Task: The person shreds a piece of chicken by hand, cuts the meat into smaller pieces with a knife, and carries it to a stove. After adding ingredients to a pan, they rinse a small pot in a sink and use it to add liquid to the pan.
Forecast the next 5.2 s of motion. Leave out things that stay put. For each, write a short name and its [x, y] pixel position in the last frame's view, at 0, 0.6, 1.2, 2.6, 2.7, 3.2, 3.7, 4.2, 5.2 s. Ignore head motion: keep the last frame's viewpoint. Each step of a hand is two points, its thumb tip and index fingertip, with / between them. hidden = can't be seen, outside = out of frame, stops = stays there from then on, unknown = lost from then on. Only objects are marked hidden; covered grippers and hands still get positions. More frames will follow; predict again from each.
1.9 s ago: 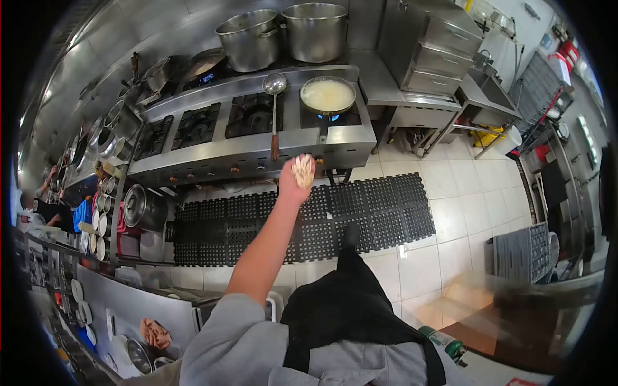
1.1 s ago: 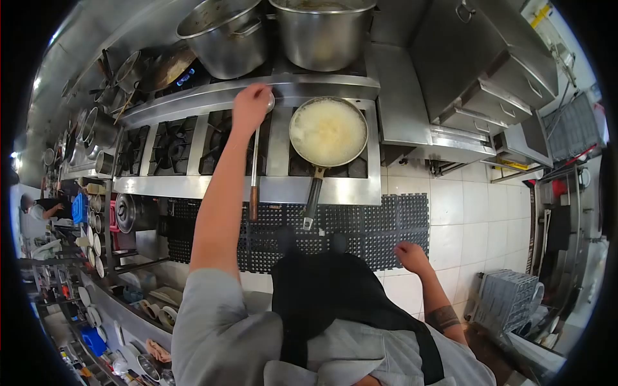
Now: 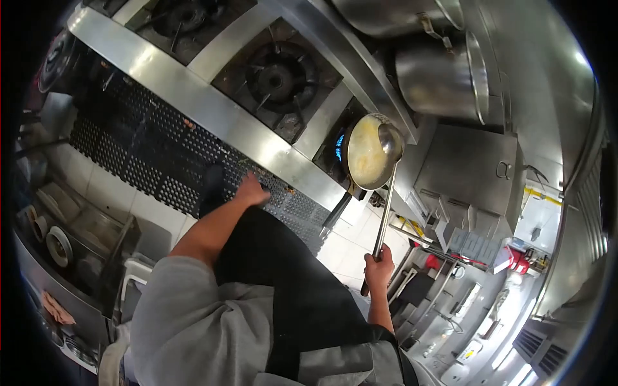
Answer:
long steel ladle with wooden grip: [388, 205] [368, 211] [385, 219] [399, 191] [421, 162] [37, 145] hidden hidden hidden
left hand: [269, 194]/[250, 178] [267, 171]/[259, 164] [268, 173]/[256, 167] [204, 233]/[203, 204] [209, 269]/[215, 209] [35, 208]/[37, 206] unknown
right hand: [370, 255]/[381, 245] [374, 249]/[367, 234] [377, 257]/[377, 245] [342, 235]/[346, 238] [308, 237]/[312, 211] [41, 131]/[46, 122] unknown

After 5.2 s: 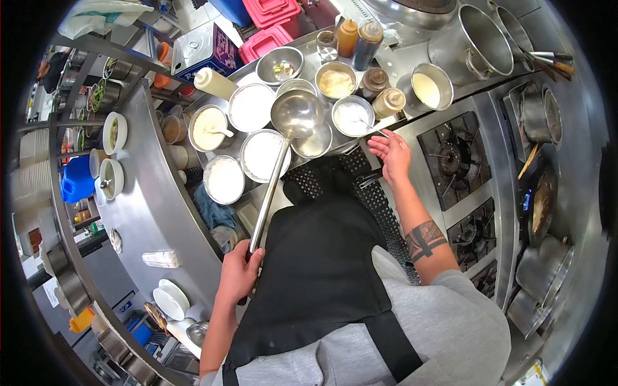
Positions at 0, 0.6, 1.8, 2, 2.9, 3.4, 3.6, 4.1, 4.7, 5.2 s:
long steel ladle with wooden grip: [274, 179] [280, 175] [253, 183] [253, 182] [256, 183] [254, 178] [255, 177] [258, 175] [262, 163] [276, 153]
small metal spoon: [371, 126] [341, 101] [311, 95] [299, 96] [334, 82] [334, 83] [335, 92] [338, 93] [339, 86] [347, 90]
left hand: [263, 251]/[256, 250] [270, 244]/[263, 249] [249, 252]/[245, 255] [248, 253]/[246, 257] [249, 253]/[248, 253] [246, 249]/[245, 253] [246, 249]/[245, 253] [248, 247]/[246, 252] [251, 228]/[248, 230] [264, 222]/[261, 227]
right hand: [392, 132]/[385, 131] [392, 110]/[374, 106] [352, 91]/[341, 93] [355, 85]/[339, 91] [344, 84]/[341, 89] [341, 87]/[341, 86] [343, 90]/[343, 96] [357, 93]/[352, 94] [364, 91]/[358, 91] [370, 87]/[362, 90]

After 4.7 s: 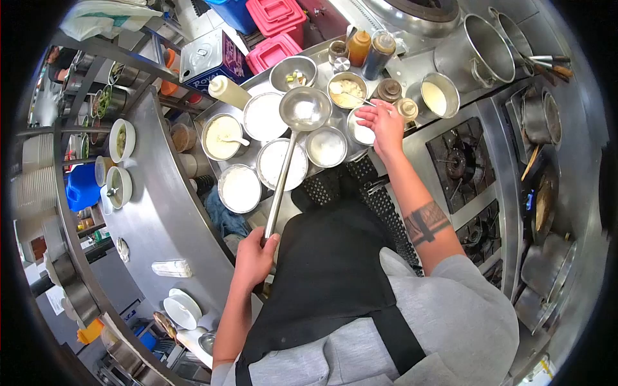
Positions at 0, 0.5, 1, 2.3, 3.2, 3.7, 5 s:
long steel ladle with wooden grip: [284, 172] [299, 162] [287, 172] [340, 197] [363, 199] [367, 204] [478, 356]
squeeze bottle of amber sauce: [407, 110] [407, 110] [407, 110] [411, 176] [430, 189] [431, 117] hidden
left hand: [275, 236]/[270, 238] [289, 230]/[286, 235] [288, 242]/[289, 248] [332, 274]/[323, 276] [346, 275]/[338, 274] [354, 287]/[352, 289] [453, 363]/[455, 356]
right hand: [380, 102]/[373, 101] [387, 99]/[379, 101] [380, 145]/[389, 135] [383, 170]/[392, 158] [412, 184]/[417, 160] [422, 129]/[438, 102] [470, 357]/[469, 355]

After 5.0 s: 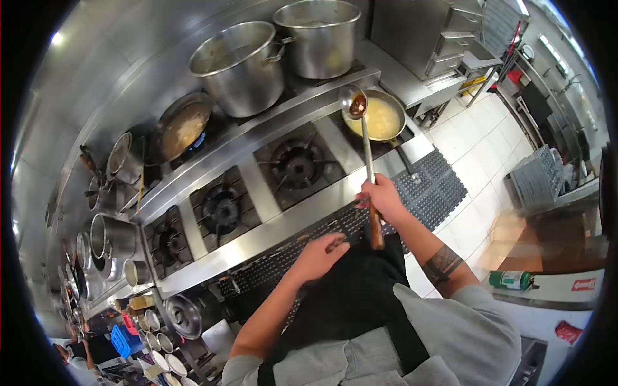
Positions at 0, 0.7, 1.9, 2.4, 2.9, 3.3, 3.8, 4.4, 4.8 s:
long steel ladle with wooden grip: [369, 159] [401, 143] [397, 144] [420, 134] [415, 134] [410, 148] [424, 127] [411, 133] [375, 108]
left hand: [345, 247]/[341, 236] [333, 282]/[331, 282] [331, 274]/[330, 278] [336, 281]/[340, 286] [334, 273]/[337, 277] [343, 286]/[347, 289] [339, 287]/[342, 291] [342, 296]/[343, 300] [330, 340]/[328, 338]
right hand: [364, 185]/[363, 187] [423, 146]/[414, 146] [418, 150]/[409, 145] [440, 139]/[430, 136] [434, 148]/[428, 134] [432, 145]/[420, 145] [440, 136]/[428, 129] [429, 148]/[421, 144] [392, 122]/[392, 120]

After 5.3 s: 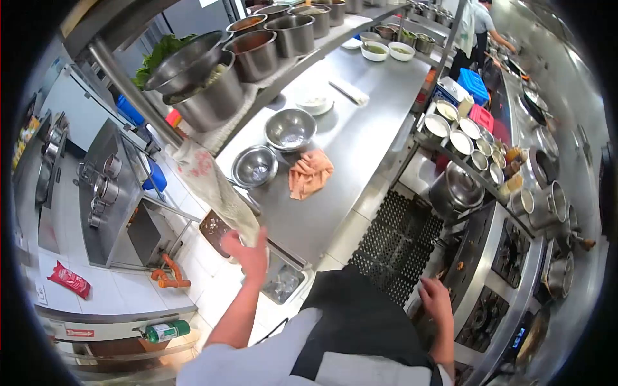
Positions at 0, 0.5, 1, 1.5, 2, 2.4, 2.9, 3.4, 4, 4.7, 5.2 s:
small steel pot: [521, 202] [521, 202] [521, 202] [521, 202] [522, 202] [504, 269] outside outside outside hidden hidden
long off-white towel: [217, 193] [250, 212] [282, 192] [349, 174] hidden hidden hidden hidden hidden hidden hidden
left hand: [261, 230]/[241, 231] [281, 244]/[271, 230] [314, 206]/[316, 196] [343, 175]/[343, 175] [381, 233]/[373, 238] [414, 212]/[408, 213] [418, 305]/[417, 301] outside outside unknown
right hand: [421, 290]/[423, 280] [272, 228]/[262, 223] [338, 213]/[331, 189] [454, 198]/[448, 200] [525, 209]/[526, 211] [506, 285]/[506, 286] outside outside outside unknown

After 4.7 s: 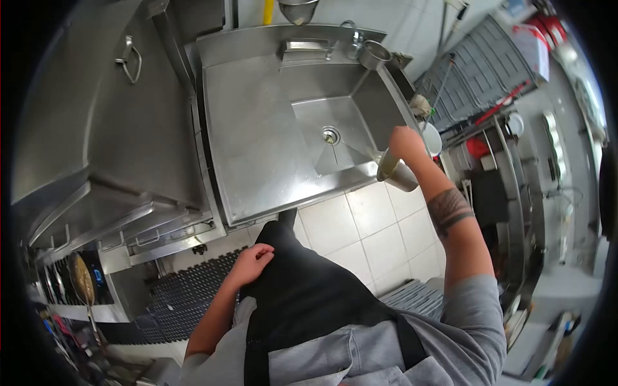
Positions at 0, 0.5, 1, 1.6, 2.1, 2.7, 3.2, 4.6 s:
small steel pot: [397, 171] [372, 125] [326, 145] [324, 150] [322, 149] [328, 146] [322, 147] [332, 69]
clump of dark food scraps: [330, 137] [330, 137] [330, 135] hidden hidden [531, 243] hidden hidden
left hand: [272, 253]/[272, 249] [343, 144]/[340, 150] [327, 149]/[323, 151] [326, 154]/[323, 154] [322, 156]/[318, 157] [322, 152]/[323, 151] [319, 153]/[318, 154] [322, 69]/[314, 70]
right hand: [398, 143]/[397, 142] [383, 114]/[373, 112] [336, 135]/[333, 133] [327, 139]/[326, 140] [380, 113]/[378, 113] [538, 245]/[541, 247] [458, 175]/[457, 175] [337, 73]/[335, 73]

